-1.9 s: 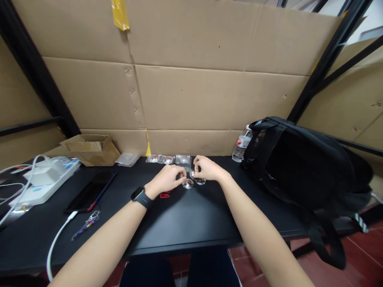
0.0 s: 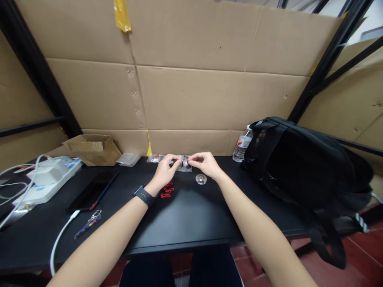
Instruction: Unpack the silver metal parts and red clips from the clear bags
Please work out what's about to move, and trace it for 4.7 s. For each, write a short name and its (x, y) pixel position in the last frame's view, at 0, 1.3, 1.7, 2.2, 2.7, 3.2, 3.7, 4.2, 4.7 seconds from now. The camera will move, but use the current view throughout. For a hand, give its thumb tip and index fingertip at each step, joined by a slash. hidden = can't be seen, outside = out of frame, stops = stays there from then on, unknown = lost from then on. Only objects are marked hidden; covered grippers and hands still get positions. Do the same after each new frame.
silver metal disc: (186, 163) (190, 160) (197, 163) (190, 171) (184, 174) (184, 169) (182, 169) (180, 169) (183, 171)
silver metal disc: (184, 163) (189, 161) (196, 163) (189, 172) (183, 175) hidden hidden hidden hidden
small clear plastic bag: (185, 169) (185, 169) (185, 170) (181, 169) (179, 170) (181, 174) (179, 175) (180, 169) (182, 171)
left hand: (181, 160)/(181, 162) (182, 166)/(182, 164) (181, 182)/(182, 178) (180, 185)/(183, 178) (178, 187)/(182, 182) (177, 186)/(183, 184) (169, 176)/(173, 178) (173, 171)/(173, 172) (174, 172)/(177, 165)
right hand: (189, 162)/(188, 161) (187, 166)/(188, 156) (195, 169)/(192, 163) (189, 176)/(188, 173) (187, 177)/(186, 176) (183, 173)/(187, 170) (185, 171)/(187, 169) (186, 172)/(186, 173) (191, 170)/(188, 164)

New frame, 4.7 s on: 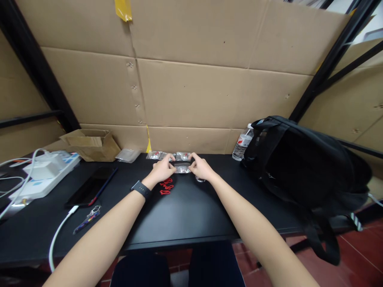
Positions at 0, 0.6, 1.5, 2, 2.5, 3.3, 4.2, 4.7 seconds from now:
silver metal disc: (183, 169) (183, 167) (183, 164) (196, 161) (195, 158) stops
silver metal disc: hidden hidden (183, 164) (196, 161) hidden hidden hidden hidden
small clear plastic bag: (182, 168) (182, 167) (183, 164) (196, 161) (196, 158) stops
silver metal disc: hidden hidden (201, 177) (201, 177) (201, 177) (201, 176) (184, 161) (183, 161)
small red clip: hidden hidden hidden hidden (167, 179) (172, 175) (179, 162) (180, 162)
left hand: (174, 169)/(176, 162) (178, 169)/(179, 167) (177, 166)/(177, 164) (170, 166)/(173, 165) (169, 176)/(169, 175) (174, 174)/(172, 175) (181, 162)/(181, 164) (180, 161)/(181, 163)
right hand: (191, 168)/(187, 162) (187, 167)/(184, 168) (187, 167)/(188, 158) (202, 160)/(202, 158) (198, 165)/(195, 161) (202, 184)/(197, 176) (180, 170)/(181, 156) (180, 169)/(182, 157)

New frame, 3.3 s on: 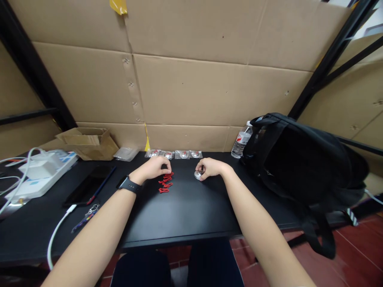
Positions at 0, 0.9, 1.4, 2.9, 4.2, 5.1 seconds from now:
silver metal disc: (199, 173) (182, 158) (182, 158) (183, 167) (186, 174) (186, 174)
small red clip: (171, 173) (178, 159) (178, 159) hidden hidden hidden
left hand: (172, 171)/(170, 172) (179, 159)/(180, 161) (178, 159)/(179, 160) (178, 167)/(182, 164) (171, 165)/(170, 165) (176, 161)/(176, 163)
right hand: (201, 181)/(196, 173) (179, 167)/(180, 153) (178, 167)/(181, 155) (186, 164)/(185, 166) (201, 179)/(196, 170) (199, 178)/(193, 169)

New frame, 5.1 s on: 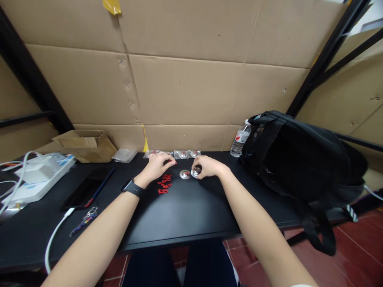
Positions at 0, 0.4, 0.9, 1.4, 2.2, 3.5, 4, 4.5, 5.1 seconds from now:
silver metal disc: (185, 174) (185, 174) (185, 174) (185, 174) (184, 174) (182, 160) (183, 159) (183, 157) (182, 160)
silver metal disc: (196, 171) (182, 157) (181, 157) (179, 158) hidden (180, 159) (181, 159) (181, 157) (180, 161)
right hand: (198, 177)/(192, 169) (180, 165)/(179, 153) (178, 165)/(180, 155) (181, 159)/(181, 162) (184, 174)/(184, 171) (180, 158)/(183, 160) (182, 157)/(184, 157) (179, 164)/(177, 152) (178, 170)/(177, 155)

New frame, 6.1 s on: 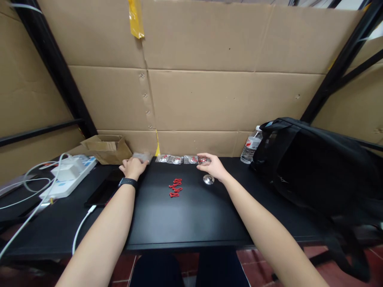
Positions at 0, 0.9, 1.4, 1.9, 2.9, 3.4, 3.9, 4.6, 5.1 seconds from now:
silver metal disc: (203, 161) (204, 163) (203, 168) (199, 176) (194, 172) hidden hidden hidden (189, 171)
silver metal disc: (203, 160) (204, 162) (203, 167) (199, 175) hidden hidden hidden hidden hidden
small clear plastic bag: (141, 158) (202, 177) (193, 171) (190, 169) (188, 170) (189, 168) (193, 176) (192, 168) (191, 171)
left hand: (149, 161)/(143, 164) (192, 183)/(194, 186) (192, 184)/(196, 181) (187, 183)/(192, 183) (186, 187)/(193, 183) (186, 188)/(193, 184) (185, 186)/(191, 187) (185, 172)/(184, 173) (182, 172)/(186, 169)
right hand: (197, 167)/(197, 155) (202, 169)/(198, 158) (201, 175)/(198, 168) (198, 183)/(197, 177) (194, 177)/(190, 171) (192, 175)/(192, 167) (193, 172)/(192, 167) (196, 172)/(196, 172) (197, 171)/(192, 170)

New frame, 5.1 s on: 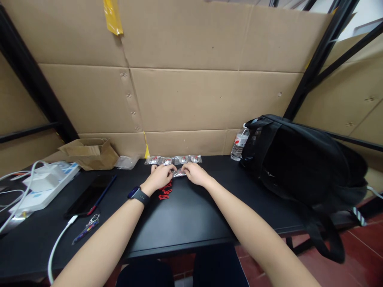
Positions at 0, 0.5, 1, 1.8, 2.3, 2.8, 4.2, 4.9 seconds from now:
silver metal disc: (179, 172) (180, 169) (180, 165) (187, 160) (208, 163) (210, 161) (206, 156) (206, 156)
silver metal disc: hidden hidden hidden (187, 160) (208, 163) hidden hidden hidden
small clear plastic bag: (179, 172) (177, 170) (180, 165) (186, 160) (208, 163) (210, 161) (207, 156) (207, 156)
silver metal disc: (199, 179) (199, 179) (199, 179) (199, 179) (199, 179) (199, 179) (198, 177) (181, 166)
small red clip: hidden hidden hidden hidden hidden (168, 183) (172, 171) (178, 164)
left hand: (172, 174)/(176, 170) (174, 174)/(175, 173) (177, 168)/(176, 168) (175, 166)/(175, 164) (173, 167)/(174, 167) (173, 173)/(175, 173) (171, 171)/(171, 170) (178, 164)/(179, 166)
right hand: (187, 171)/(182, 171) (182, 172)/(181, 172) (183, 169)/(182, 163) (193, 158)/(192, 151) (214, 162)/(213, 160) (216, 159)/(213, 158) (201, 185)/(196, 175) (178, 175)/(178, 163)

